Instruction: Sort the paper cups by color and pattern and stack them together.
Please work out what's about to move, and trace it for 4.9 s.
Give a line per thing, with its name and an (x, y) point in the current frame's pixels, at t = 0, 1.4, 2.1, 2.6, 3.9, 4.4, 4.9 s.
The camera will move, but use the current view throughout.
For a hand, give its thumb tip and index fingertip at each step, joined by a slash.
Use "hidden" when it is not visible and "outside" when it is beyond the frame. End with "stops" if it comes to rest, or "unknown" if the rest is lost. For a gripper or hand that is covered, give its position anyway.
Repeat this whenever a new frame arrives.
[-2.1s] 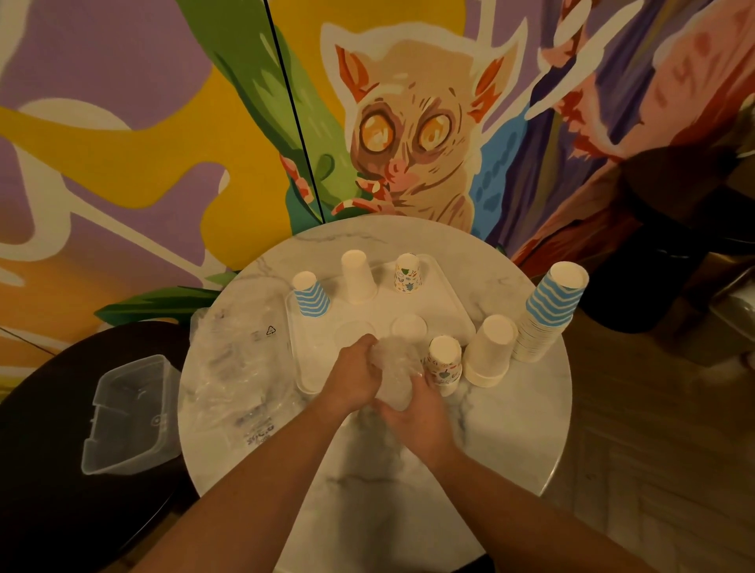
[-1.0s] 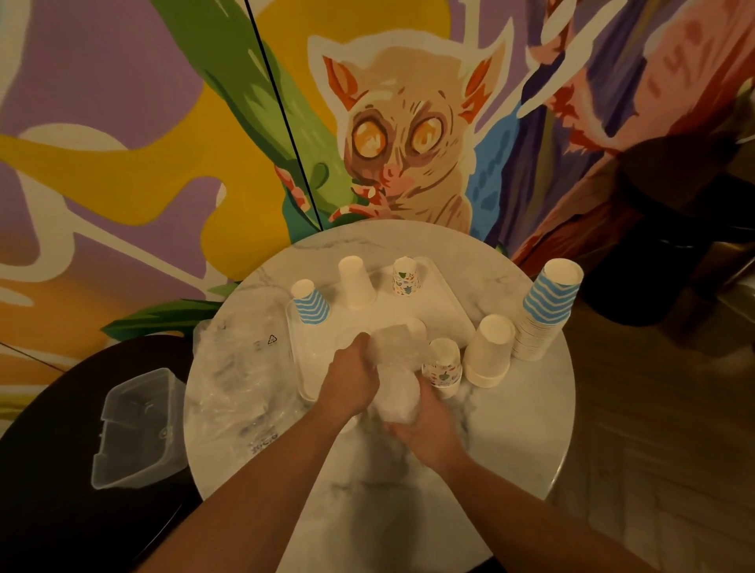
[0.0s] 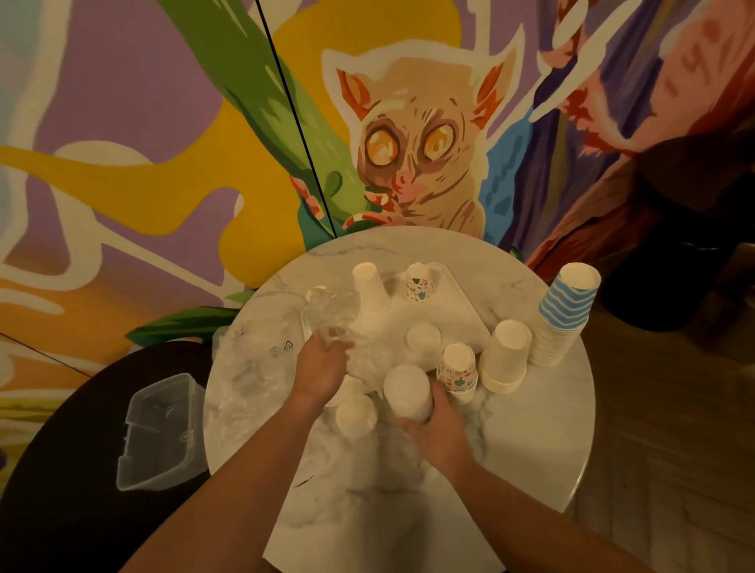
clear plastic sleeve: (342, 325) (245, 376) (271, 398) (268, 406) (254, 401) stops
clear plastic sleeve: hidden hidden hidden hidden (342, 428) (336, 415) (318, 410)
small stack of white lids: (355, 416) (355, 416) (355, 416) (355, 416) (349, 430) (347, 419) (332, 412)
left hand: (339, 344)/(348, 335) (170, 304)/(193, 314) (238, 393)/(228, 371) (239, 384)/(244, 369) (361, 448)/(345, 414) (321, 408)/(319, 396) (314, 403)/(321, 394)
right hand: (396, 420)/(420, 378) (259, 373)/(255, 378) (259, 389)/(263, 363) (258, 392)/(255, 382) (355, 425)/(346, 419) (350, 423)/(355, 404) (334, 414)/(337, 407)

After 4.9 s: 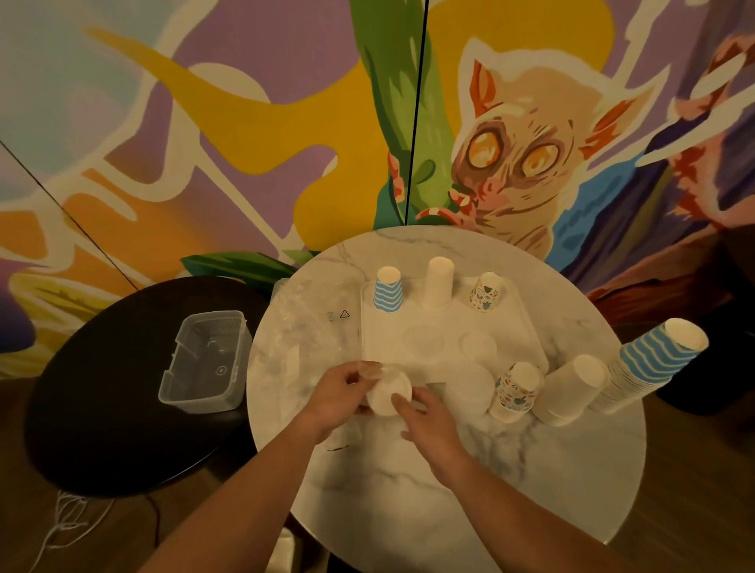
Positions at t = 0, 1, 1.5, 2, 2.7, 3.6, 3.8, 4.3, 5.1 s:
clear plastic sleeve: (383, 385) (379, 374) (320, 377) (316, 361) (319, 370) (314, 365) stops
small stack of white lids: (388, 391) (408, 412) (416, 407) stops
left hand: (377, 377)/(385, 370) (352, 349)/(358, 352) (278, 325)/(288, 340) (293, 319)/(286, 301) (320, 341)/(316, 313) (469, 392)/(478, 371) (462, 394)/(470, 373) (465, 381)/(467, 363) (463, 383)/(477, 376)
right hand: (396, 394)/(398, 388) (425, 392)/(428, 396) (331, 386)/(333, 376) (317, 332)/(341, 329) (336, 372)/(330, 367) (472, 428)/(471, 412) (470, 436)/(467, 417) (487, 439)/(482, 450) (492, 427)/(498, 451)

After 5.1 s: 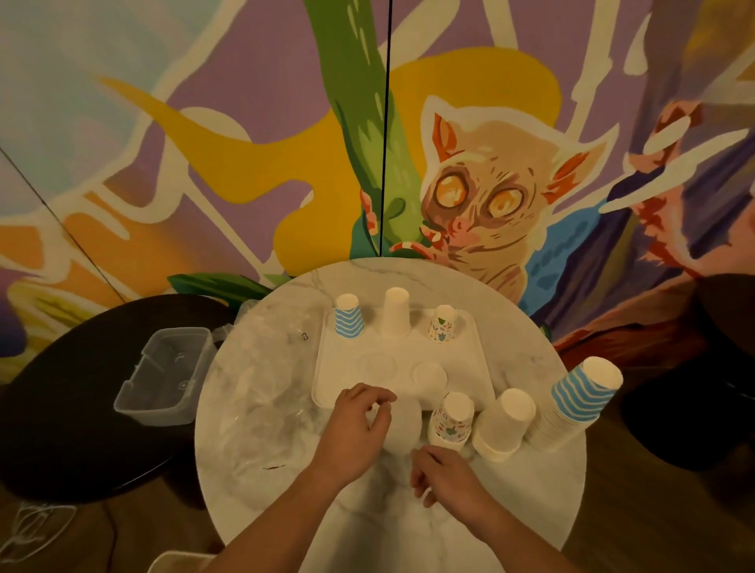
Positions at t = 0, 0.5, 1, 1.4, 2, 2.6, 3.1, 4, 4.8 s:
tall stack of blue zigzag cups: (574, 403) (574, 403) (574, 403) (580, 401) (598, 381) (525, 265) (398, 257) (356, 283) (315, 287)
left hand: (386, 407)/(398, 401) (430, 407)/(444, 404) (578, 401)/(598, 362) (576, 397)/(596, 373) (557, 362)/(565, 331) (537, 289)/(528, 257) (419, 265)/(403, 251) (367, 305)/(351, 264) (324, 302)/(309, 263)
right hand: (414, 454)/(414, 478) (482, 457)/(484, 485) (568, 463)/(599, 440) (534, 442)/(558, 396) (569, 424)/(591, 388) (492, 327)/(491, 301) (394, 345)/(406, 307) (363, 240)/(367, 227) (352, 225)/(361, 220)

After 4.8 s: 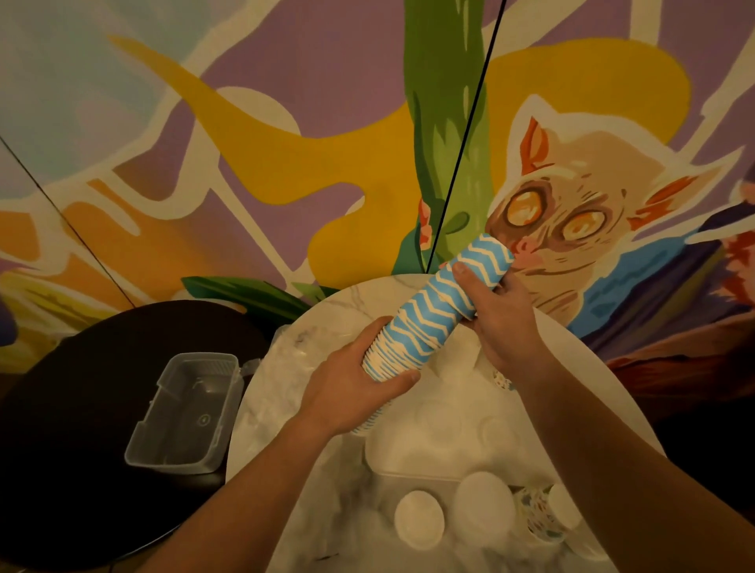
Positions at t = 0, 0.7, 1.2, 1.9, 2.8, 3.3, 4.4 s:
tall stack of blue zigzag cups: (401, 348) (337, 329) (371, 340) (491, 379) (340, 351) (352, 345) (468, 395)
small bunch of blue zigzag cups: (474, 272) (413, 316) (410, 344) hidden hidden hidden hidden
small bunch of blue zigzag cups: hidden hidden hidden hidden (418, 324) (410, 340) (410, 340)
left hand: (418, 375)/(392, 315) (352, 351)/(327, 309) (387, 361)/(363, 319) (499, 399)/(471, 354) (356, 366)/(335, 336) (367, 364)/(347, 333) (479, 410)/(447, 375)
right hand: (456, 271)/(459, 261) (396, 327)/(420, 304) (430, 318)/(439, 301) (497, 344)/(505, 307) (399, 338)/(423, 311) (411, 353)/(431, 309) (517, 325)/(519, 299)

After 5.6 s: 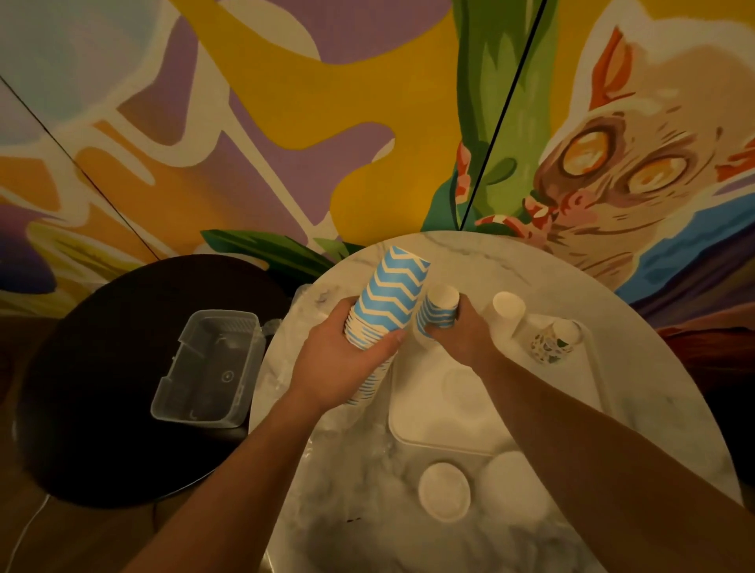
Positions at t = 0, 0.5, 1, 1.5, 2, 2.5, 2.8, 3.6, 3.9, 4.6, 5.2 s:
tall stack of blue zigzag cups: (382, 321) (433, 332) (548, 373) (496, 383) (381, 336) (372, 332) (403, 339) (531, 389) (497, 394) (386, 338) (434, 333)
small bunch of blue zigzag cups: (438, 310) (452, 318) (477, 334) (477, 334) hidden hidden hidden hidden hidden hidden hidden
small bunch of blue zigzag cups: hidden hidden hidden (611, 306) (469, 268) (435, 305) (446, 312) (446, 312) (446, 312) hidden hidden
small bunch of blue zigzag cups: hidden hidden hidden hidden hidden hidden hidden hidden (566, 333) (449, 279) (447, 290)
left hand: (402, 333)/(377, 308) (457, 354)/(425, 322) (581, 420)/(529, 362) (525, 419)/(481, 369) (407, 344)/(377, 326) (393, 347)/(368, 323) (432, 364)/(398, 325) (569, 446)/(514, 384) (531, 437)/(489, 387) (415, 365)/(381, 331) (459, 373)/(427, 324)
right hand: (425, 330)/(442, 300) (467, 320)/(465, 293) (568, 356)/(557, 322) (594, 312)/(598, 279) (447, 279)/(474, 250) (427, 334)/(441, 298) (469, 319)/(465, 307) (557, 391)/(532, 349) (560, 353)/(539, 324) (430, 297)/(454, 267) (460, 323)/(455, 297)

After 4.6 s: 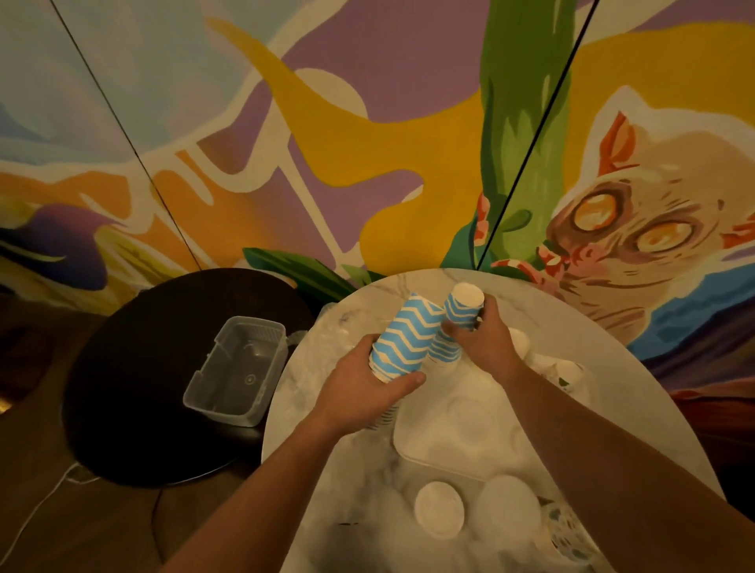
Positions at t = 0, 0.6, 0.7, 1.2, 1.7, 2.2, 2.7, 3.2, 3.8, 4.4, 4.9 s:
tall stack of blue zigzag cups: (400, 351) (442, 352) (455, 358) (448, 370) (397, 344) (404, 340) (473, 363) (467, 374) (407, 339) (428, 335) (432, 358)
small bunch of blue zigzag cups: hidden hidden hidden (500, 328) (472, 291) (449, 326) (460, 323) (460, 323) hidden hidden hidden
small bunch of blue zigzag cups: hidden hidden hidden hidden hidden hidden hidden (509, 336) (465, 293) hidden hidden
left hand: (422, 376)/(396, 345) (460, 389)/(436, 344) (466, 399)/(451, 349) (463, 406)/(449, 370) (415, 375)/(394, 343) (423, 370)/(401, 330) (491, 408)/(471, 352) (481, 409)/(469, 369) (421, 379)/(401, 343) (442, 373)/(422, 331) (449, 394)/(427, 348)
right hand: (442, 324)/(466, 299) (464, 343)/(463, 323) (454, 354)/(466, 321) (491, 336)/(499, 306) (454, 301)/(482, 273) (455, 348)/(467, 316) (470, 371)/(481, 335) (500, 352)/(504, 323) (448, 306)/(474, 279) (468, 329)/(471, 314) (478, 316)/(501, 290)

